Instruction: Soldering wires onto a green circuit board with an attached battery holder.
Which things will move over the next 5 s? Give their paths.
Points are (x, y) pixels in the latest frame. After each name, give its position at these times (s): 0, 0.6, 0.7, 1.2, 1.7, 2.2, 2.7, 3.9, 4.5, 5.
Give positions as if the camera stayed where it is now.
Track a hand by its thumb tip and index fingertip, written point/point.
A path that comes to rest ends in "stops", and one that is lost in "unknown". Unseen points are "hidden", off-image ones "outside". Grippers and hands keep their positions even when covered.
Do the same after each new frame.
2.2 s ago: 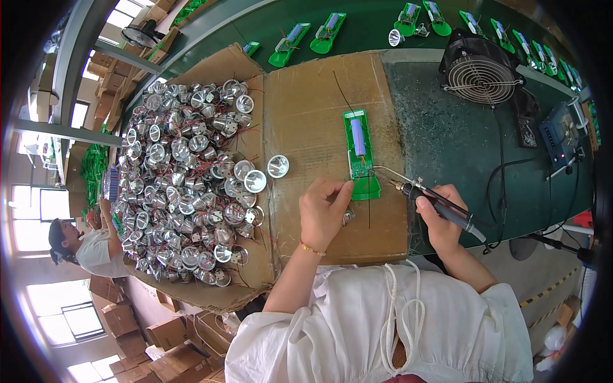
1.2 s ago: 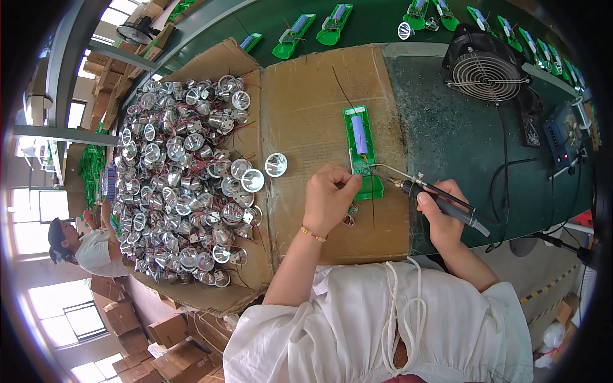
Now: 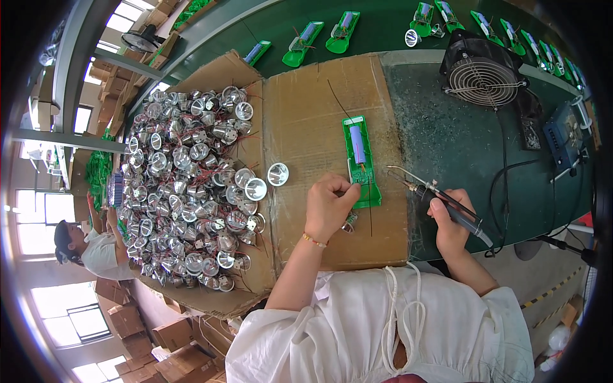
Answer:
soldering iron: (448, 209) (458, 206) (457, 207) (454, 213) (450, 214) (436, 218) (447, 214) (456, 213) (458, 199) (461, 210)
green housing with circuit board and battery: (360, 160) (364, 158) (362, 159) (360, 161) (428, 18) stops
green housing with circuit board and battery: (342, 32) (342, 32) (342, 32) (342, 32) (342, 32) (342, 32) (342, 32) (372, 27) (363, 152) (363, 152)
silver LED reflector with wires: (350, 222) hidden hidden hidden hidden hidden hidden (402, 30) stops
silver LED reflector with wires: (278, 174) (278, 174) (278, 174) (278, 174) (278, 174) (278, 174) (278, 174) (278, 174) (278, 174) (308, 185)
left hand: (356, 186)/(350, 191) (359, 188)/(353, 184) (360, 188)/(354, 187) (354, 188)/(347, 189) (360, 188)/(355, 188) (361, 190)/(355, 193) (359, 189)/(354, 193) (357, 29)/(346, 29) (343, 180)/(333, 183) (300, 169)/(296, 179)
right hand: (435, 200)/(441, 199) (443, 198)/(450, 199) (442, 198)/(448, 199) (438, 204)/(444, 203) (434, 206)/(441, 206) (414, 210)/(423, 207) (431, 207)/(439, 206) (435, 201)/(444, 200) (447, 190)/(452, 193) (447, 198)/(452, 198)

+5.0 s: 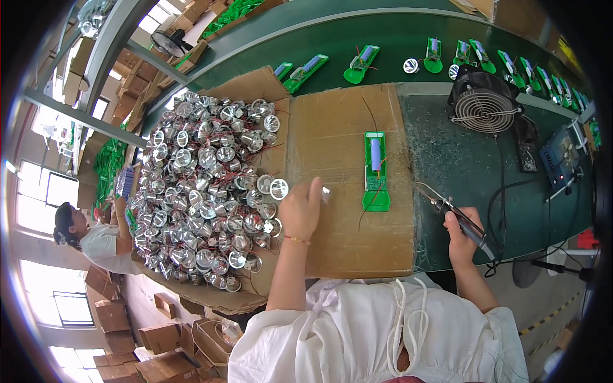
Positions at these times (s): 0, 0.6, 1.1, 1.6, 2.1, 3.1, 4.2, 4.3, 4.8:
soldering iron: (463, 223) (459, 223) (441, 221) (443, 219) (442, 218) (447, 217) (453, 211) (457, 211) (460, 210)
green housing with circuit board and battery: (361, 63) (361, 63) (361, 63) (361, 63) (361, 63) (361, 63) (382, 94) (378, 128) (372, 185)
silver LED reflector with wires: (325, 194) (350, 221) hidden hidden hidden (362, 219) (425, 72) stops
left hand: (319, 179)/(313, 190) (357, 196)/(350, 193) (367, 196)/(362, 198) (373, 194)/(367, 198) (372, 191)/(367, 197) (370, 192)/(366, 200) (361, 117)/(355, 121) (363, 157)/(353, 161) (321, 176)/(312, 178)
right hand: (450, 212)/(454, 213) (445, 214)/(451, 214) (424, 214)/(431, 212) (425, 211)/(432, 211) (423, 209)/(431, 210) (430, 208)/(435, 208) (436, 202)/(443, 204) (440, 199)/(446, 203) (448, 199)/(452, 203)

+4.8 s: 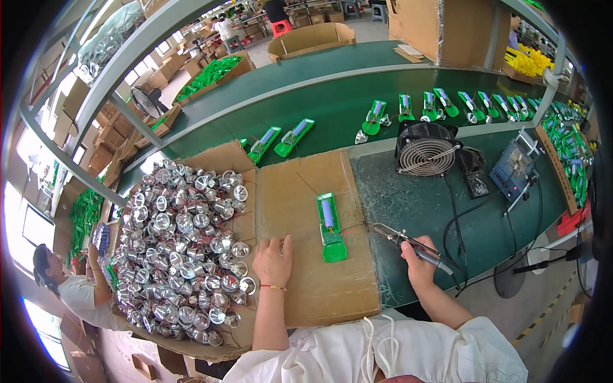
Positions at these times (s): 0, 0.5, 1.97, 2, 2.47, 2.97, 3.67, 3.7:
soldering iron: (418, 249) (421, 249) (402, 272) (401, 273) (393, 271) stops
left hand: (287, 238)/(280, 240) (316, 268)/(314, 253) (326, 262)/(323, 266) stops
right hand: (404, 242)/(409, 244) (406, 242)/(411, 243) (383, 269)/(391, 267) (382, 270)/(390, 268) (372, 268)/(381, 267) (376, 264)/(383, 264) stops

